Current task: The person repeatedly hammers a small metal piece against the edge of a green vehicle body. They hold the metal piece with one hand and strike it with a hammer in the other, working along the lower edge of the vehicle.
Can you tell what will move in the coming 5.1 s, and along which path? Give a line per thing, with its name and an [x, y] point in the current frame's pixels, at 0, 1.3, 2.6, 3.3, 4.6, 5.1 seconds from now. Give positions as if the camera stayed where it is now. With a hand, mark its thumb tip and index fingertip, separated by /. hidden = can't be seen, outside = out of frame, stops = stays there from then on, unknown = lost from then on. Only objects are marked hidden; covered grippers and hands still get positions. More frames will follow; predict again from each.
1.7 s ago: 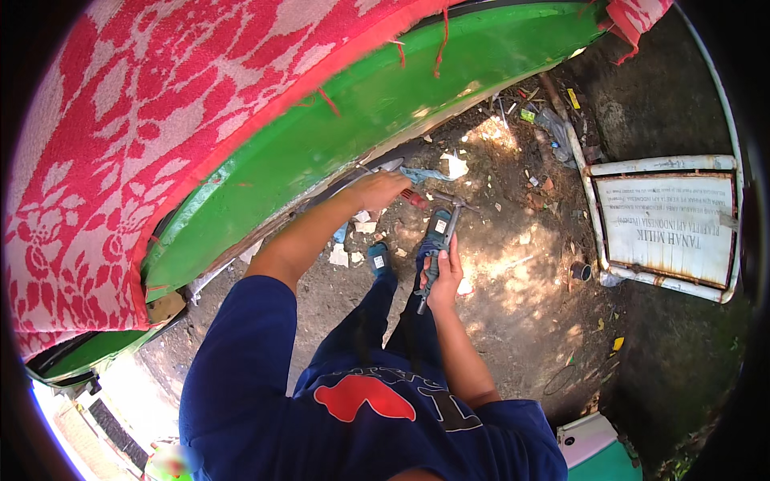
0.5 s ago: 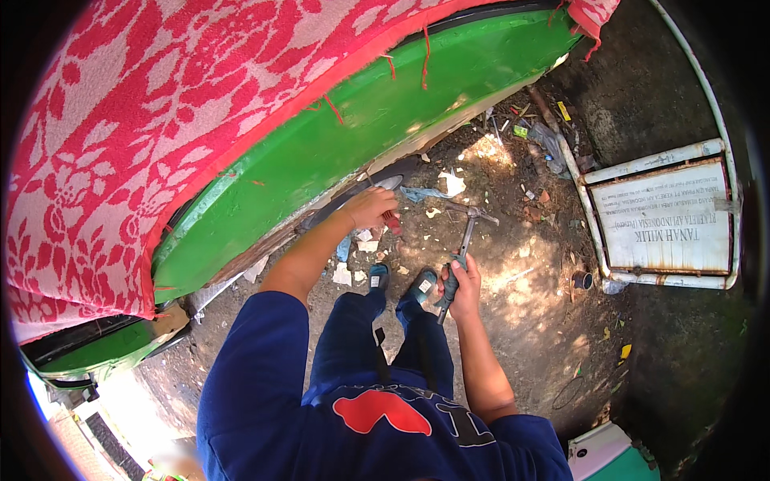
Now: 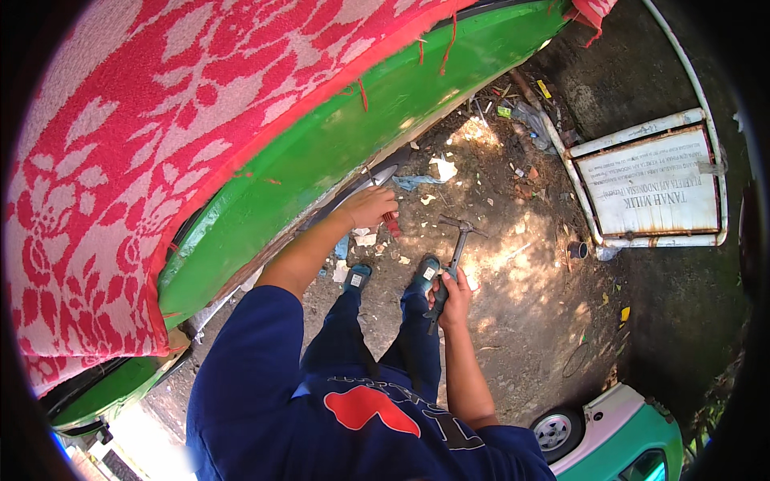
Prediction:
claw hammer with gray grip: [454, 265] [432, 243] [436, 214] [474, 224] [436, 198] [404, 188]
red-handled screwdriver: [386, 212] [391, 193] [393, 178] [361, 195] [375, 174] [375, 175]
left hand: [390, 216]/[389, 210] [399, 193]/[394, 190] [403, 171]/[392, 174] [371, 189]/[373, 179] [378, 171]/[376, 164] [381, 169]/[376, 159]
right hand: [444, 273]/[443, 265] [420, 252]/[416, 247] [426, 228]/[426, 220] [471, 240]/[466, 232] [436, 213]/[435, 189] [425, 204]/[405, 185]

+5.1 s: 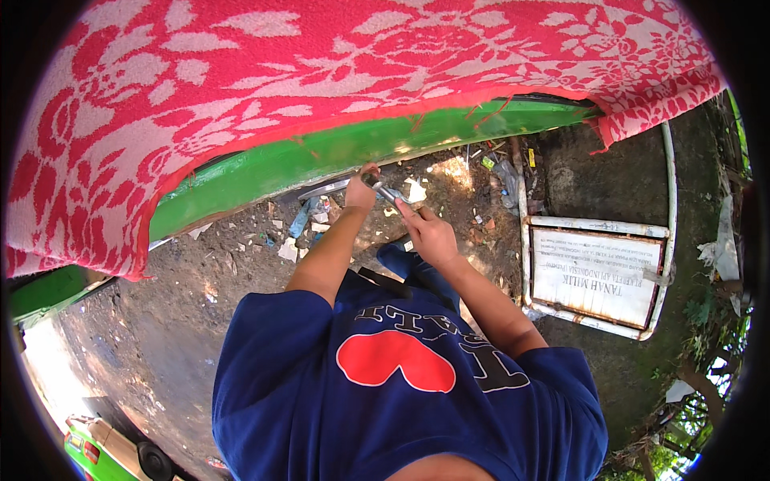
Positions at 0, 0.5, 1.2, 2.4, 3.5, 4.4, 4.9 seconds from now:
claw hammer with gray grip: [398, 202] [412, 190] [416, 195] [460, 212] [437, 235] [368, 199] [385, 203]
red-handled screwdriver: [367, 177] [367, 167] [372, 170] [382, 203] [345, 188] [361, 177] [362, 175]
left hand: [374, 174]/[373, 163] [371, 167]/[366, 158] [370, 172]/[367, 163] [390, 200]/[386, 196] [361, 180]/[358, 177] [373, 167]/[371, 167] [378, 171]/[377, 171]
right hand: [409, 222]/[401, 200] [423, 211]/[416, 189] [419, 217]/[416, 194] [461, 230]/[464, 209] [437, 253]/[444, 230] [387, 222]/[366, 200] [403, 223]/[386, 204]

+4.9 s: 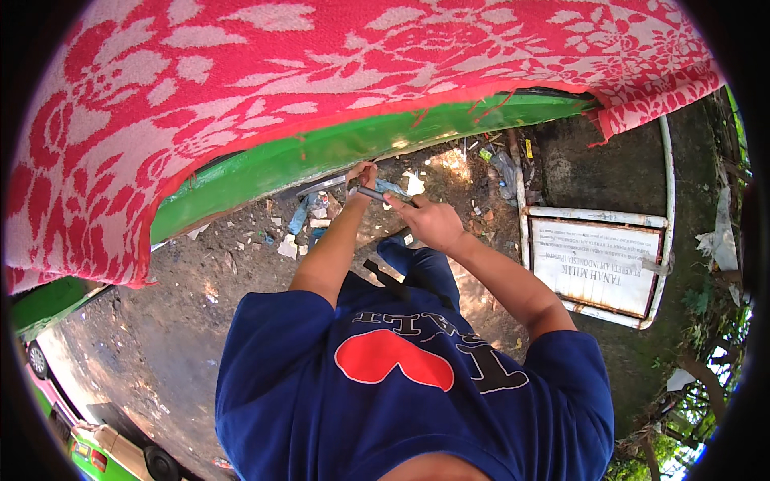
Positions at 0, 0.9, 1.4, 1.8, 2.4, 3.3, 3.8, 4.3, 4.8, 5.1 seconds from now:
claw hammer with gray grip: [385, 198] [390, 205] [387, 202] [401, 201] [468, 212] [449, 231] [408, 213] [386, 202] [394, 192] [389, 202]
red-handled screwdriver: [359, 171] [365, 173] [357, 170] [360, 172] [384, 191] [361, 179] [358, 179] [359, 177] [361, 176] [356, 173]
left hand: [375, 166]/[373, 166] [374, 167]/[373, 166] [367, 163]/[366, 162] [366, 167]/[366, 165] [385, 196]/[384, 186] [371, 176]/[370, 173] [370, 172]/[368, 171] [368, 170]/[366, 168] [367, 174]/[364, 173] [361, 167]/[365, 167]
right hand: [404, 218]/[386, 199] [415, 221]/[391, 206] [410, 219]/[390, 200] [415, 224]/[407, 199] [469, 229]/[473, 206] [449, 250]/[455, 227] [412, 240]/[412, 214] [403, 226]/[389, 201] [411, 214]/[396, 191] [409, 224]/[392, 203]

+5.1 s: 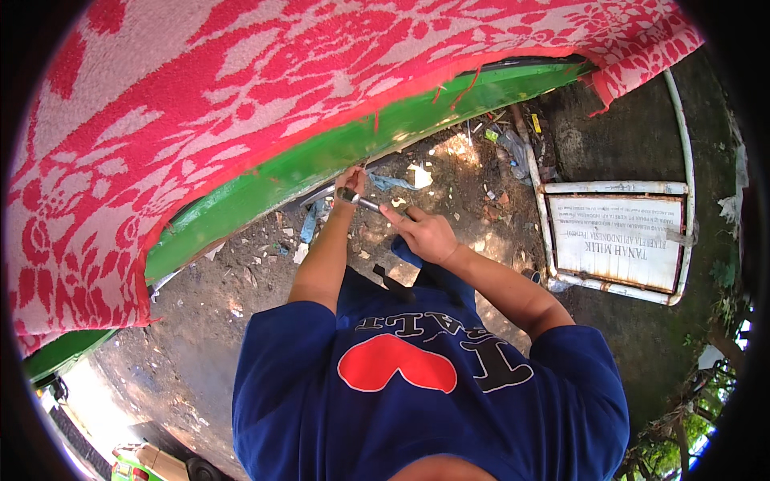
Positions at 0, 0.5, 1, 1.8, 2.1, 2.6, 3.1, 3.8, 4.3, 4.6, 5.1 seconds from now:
claw hammer with gray grip: [379, 209] [377, 204] [432, 208] [455, 227] [452, 240] [460, 237] [429, 216] [431, 246] [432, 249] [426, 249] [422, 248]
red-handled screwdriver: [354, 179] [353, 175] [382, 192] [367, 195] [356, 193] [346, 185] [352, 182] [355, 203] [352, 216] [344, 219] [352, 212]
left hand: [359, 172]/[362, 171] [358, 167]/[361, 166] [391, 197]/[383, 194] [378, 198]/[371, 192] [363, 194]/[360, 186] [347, 184]/[346, 176] [355, 182]/[349, 173] [356, 204]/[353, 202] [359, 216]/[363, 201] [344, 225]/[351, 209] [350, 218]/[360, 211]
right hand: [404, 230]/[381, 210] [401, 225]/[379, 206] [438, 224]/[435, 199] [453, 249]/[462, 223] [448, 259]/[459, 235] [460, 257]/[464, 236] [426, 234]/[434, 214] [423, 264]/[432, 248] [427, 267]/[435, 251] [422, 266]/[431, 248] [417, 266]/[427, 248]

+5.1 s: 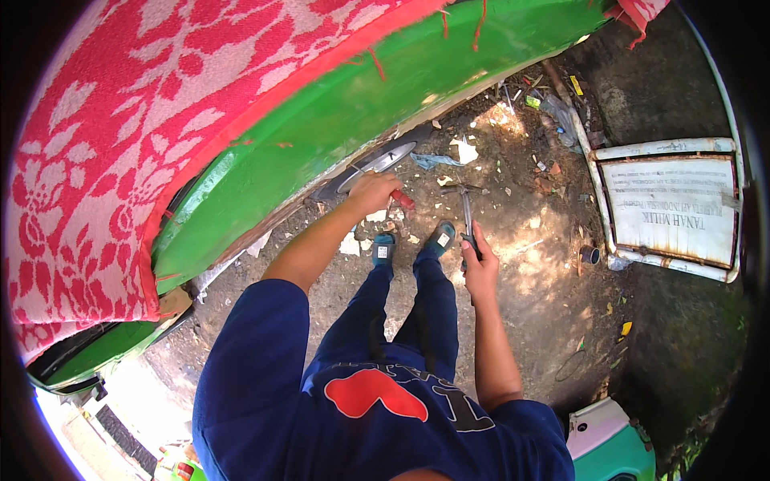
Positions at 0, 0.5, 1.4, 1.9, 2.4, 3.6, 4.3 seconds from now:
claw hammer with gray grip: [468, 222] [481, 220] [446, 210] [448, 205] [464, 198] [445, 198] [442, 186]
red-handled screwdriver: [389, 190] [399, 174] [393, 171] [394, 165] [392, 167] [389, 163] [392, 158]
left hand: [387, 198]/[397, 188] [411, 181]/[404, 174] [402, 178]/[397, 175] [400, 170]/[395, 168] [398, 174]/[393, 171] [395, 166]/[390, 162] [398, 160]/[391, 157]
right hand: [464, 244]/[473, 222] [475, 233]/[485, 216] [450, 212]/[454, 201] [446, 208]/[452, 198] [457, 199]/[463, 190] [446, 199]/[449, 189] [447, 187]/[452, 178]

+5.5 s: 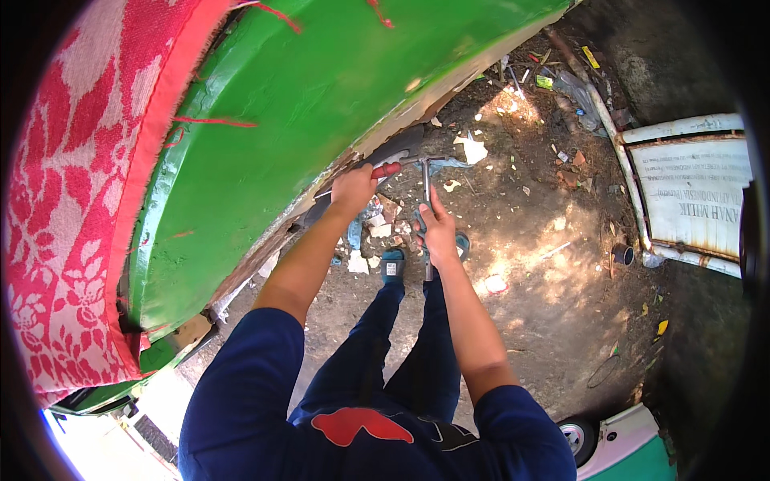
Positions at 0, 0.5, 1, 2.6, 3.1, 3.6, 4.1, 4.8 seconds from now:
claw hammer with gray grip: [427, 202] [438, 202] [427, 212] [494, 202] [327, 205] [258, 216] [247, 235] [230, 278]
red-handled screwdriver: [367, 178] [368, 176] [359, 206] [295, 261] [289, 254] [287, 244] [288, 237] [278, 229]
left hand: [374, 179]/[367, 176] [372, 179]/[366, 176] [366, 208]/[363, 203] [304, 251]/[297, 250] [289, 246]/[287, 244] [286, 236]/[284, 234] [288, 231]/[287, 230] [273, 223]/[280, 219]
right hand: [433, 201]/[441, 184] [443, 199]/[450, 183] [423, 219]/[431, 198] [494, 217]/[488, 172] [338, 221]/[319, 191] [271, 221]/[254, 212] [266, 233]/[235, 233] [235, 272]/[223, 274]

